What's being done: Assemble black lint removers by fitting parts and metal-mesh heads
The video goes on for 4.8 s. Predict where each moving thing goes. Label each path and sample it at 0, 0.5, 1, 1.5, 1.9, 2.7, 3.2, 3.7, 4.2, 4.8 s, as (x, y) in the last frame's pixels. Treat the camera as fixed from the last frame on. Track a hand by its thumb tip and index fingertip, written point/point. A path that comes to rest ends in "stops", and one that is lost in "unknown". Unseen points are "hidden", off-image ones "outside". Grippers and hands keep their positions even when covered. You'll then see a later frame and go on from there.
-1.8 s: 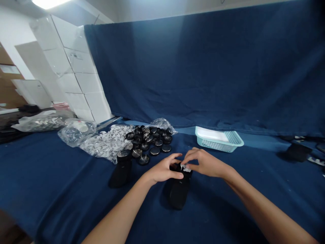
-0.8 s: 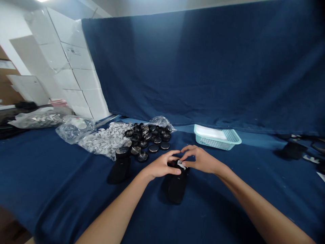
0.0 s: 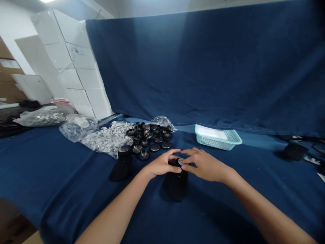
right hand: (183, 167)/(179, 167) (184, 164)/(183, 162) (186, 169)/(179, 165) (189, 170)/(183, 168) (184, 169)/(178, 164) (186, 166)/(185, 170) (188, 163)/(182, 164) (188, 169)/(182, 168) (186, 167)/(182, 164) (183, 170)/(176, 162)

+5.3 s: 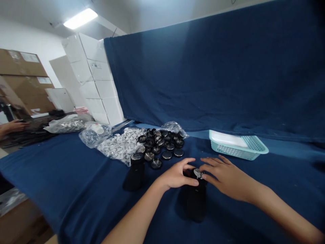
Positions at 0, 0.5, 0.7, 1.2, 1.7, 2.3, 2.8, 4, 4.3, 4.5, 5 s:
round metal-mesh head with black rim: (167, 155) (167, 155) (167, 155) (167, 155) (166, 157) (200, 168) (200, 171) stops
left hand: (199, 187)/(196, 159) (199, 187)/(196, 159) (199, 189)/(196, 160) (198, 190)/(196, 161) (199, 192)/(197, 170) (197, 186)/(195, 161) (198, 184)/(197, 160) (197, 184)/(197, 160) (198, 182)/(200, 162) (199, 182)/(201, 162) (201, 182)/(203, 163)
right hand: (204, 176)/(198, 172) (202, 178)/(193, 173) (200, 177)/(198, 177) (188, 175)/(186, 167) (163, 164)/(159, 155) (196, 174)/(191, 161) (200, 178)/(197, 162) (199, 176)/(198, 162) (199, 175)/(199, 161) (199, 174)/(199, 159) (205, 171)/(198, 162)

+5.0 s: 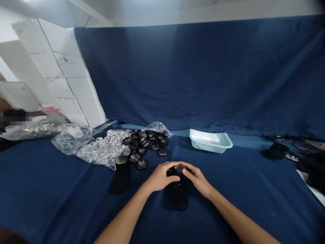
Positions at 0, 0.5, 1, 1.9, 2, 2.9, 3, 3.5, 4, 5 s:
black lint remover body: (179, 190) (179, 189) (185, 177) (181, 177) stops
round metal-mesh head with black rim: (179, 169) (179, 168) (178, 161) (171, 166) stops
left hand: (180, 179)/(182, 163) (180, 176)/(181, 162) (179, 170)/(177, 153) (173, 160)/(173, 163) (172, 159)/(172, 167) (174, 162)/(173, 159) (174, 163)/(173, 161) (173, 163)/(172, 162) (175, 170)/(173, 158) (174, 167)/(172, 160)
right hand: (183, 170)/(178, 162) (180, 175)/(180, 160) (189, 162)/(176, 168) (184, 168)/(182, 162) (183, 169)/(181, 163) (185, 163)/(177, 167) (184, 164)/(179, 164) stops

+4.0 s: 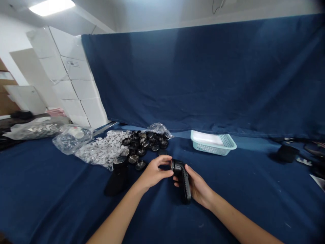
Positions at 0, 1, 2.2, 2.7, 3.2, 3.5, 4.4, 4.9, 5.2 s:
left hand: (175, 171)/(172, 159) (173, 168)/(171, 161) (172, 162)/(172, 163) (174, 164)/(173, 162) (175, 174)/(173, 161) (174, 176)/(175, 161) (174, 163)/(173, 161) (175, 166)/(173, 161) (175, 167)/(173, 161)

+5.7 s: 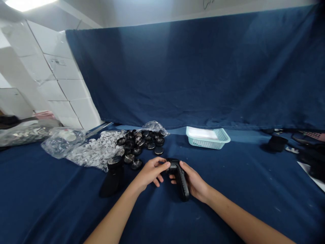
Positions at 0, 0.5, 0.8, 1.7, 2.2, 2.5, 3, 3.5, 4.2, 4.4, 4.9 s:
black lint remover body: (181, 178) (180, 178) (181, 176) (182, 172) (171, 157) (172, 161) (167, 171) (164, 175) (166, 170) (168, 166) (177, 169)
round metal-mesh head with black rim: (168, 165) (167, 164) (168, 163) (167, 160) (159, 156) (159, 157) hidden hidden hidden hidden (162, 160)
left hand: (170, 163)/(168, 162) (172, 166)/(169, 160) (171, 168)/(169, 158) (171, 164)/(168, 155) (160, 154)/(159, 155) (159, 156)/(160, 149) (156, 150)/(162, 148) (161, 159)/(163, 154) (158, 155)/(161, 150) (160, 154)/(162, 149) (172, 165)/(167, 153)
right hand: (180, 162)/(175, 164) (180, 163)/(174, 163) (181, 162)/(174, 162) (184, 159)/(173, 167) (181, 163)/(175, 168) (180, 164)/(175, 169) (177, 170)/(178, 174) (172, 175)/(169, 179) (177, 173)/(171, 168) (177, 173)/(173, 167) (178, 178)/(179, 164)

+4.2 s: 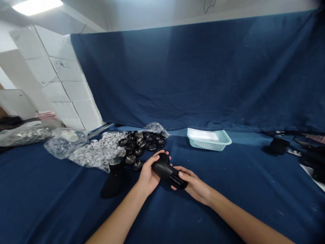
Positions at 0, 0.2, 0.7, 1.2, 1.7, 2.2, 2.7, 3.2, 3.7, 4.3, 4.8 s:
black lint remover body: (168, 171) (170, 168) (178, 171) (178, 168) (175, 169) (177, 170) (175, 176) (174, 179) (178, 187) (173, 181) (174, 181)
left hand: (160, 156)/(163, 151) (161, 155)/(164, 150) (173, 166)/(168, 154) (172, 163)/(169, 163) (168, 160)/(167, 151) (168, 164)/(169, 156) (165, 166)/(168, 160) (159, 162)/(171, 165) (165, 169)/(171, 166) (163, 161)/(166, 162) (163, 159)/(164, 162)
right hand: (178, 174)/(173, 169) (179, 175)/(175, 168) (179, 179)/(181, 165) (183, 178)/(177, 167) (179, 170)/(181, 159) (176, 178)/(177, 163) (171, 193)/(176, 165) (171, 193)/(178, 163) (172, 190)/(171, 178) (176, 175)/(169, 172) (178, 176)/(169, 173)

